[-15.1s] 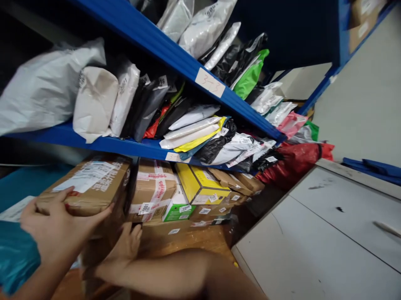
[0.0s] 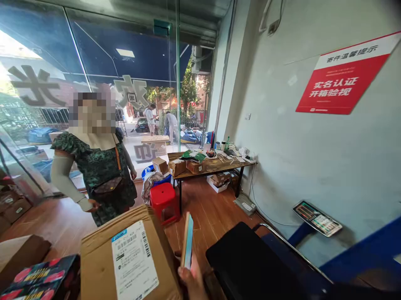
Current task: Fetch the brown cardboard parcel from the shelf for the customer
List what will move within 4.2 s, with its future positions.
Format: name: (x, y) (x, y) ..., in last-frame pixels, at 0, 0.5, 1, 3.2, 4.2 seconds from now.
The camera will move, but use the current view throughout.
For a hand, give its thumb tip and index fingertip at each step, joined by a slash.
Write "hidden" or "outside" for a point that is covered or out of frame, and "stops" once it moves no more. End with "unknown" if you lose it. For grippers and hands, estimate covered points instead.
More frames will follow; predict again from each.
brown cardboard parcel with white label: hidden (164, 180) (174, 162) hidden hidden
smartphone: (187, 242) (186, 175) (192, 159) (180, 201) outside
right hand: (184, 271)/(177, 250) (183, 176)/(182, 179) (190, 159)/(190, 163) (177, 199)/(189, 209) unknown

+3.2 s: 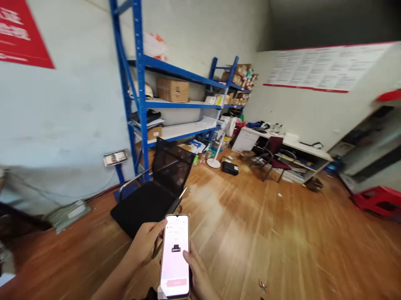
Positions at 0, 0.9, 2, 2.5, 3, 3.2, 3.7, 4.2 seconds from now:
smartphone: (175, 255) (237, 185) (231, 165) (228, 164) (199, 191) (189, 201) (177, 200) (175, 183)
right hand: (184, 250)/(176, 236) (248, 183)/(234, 183) unknown

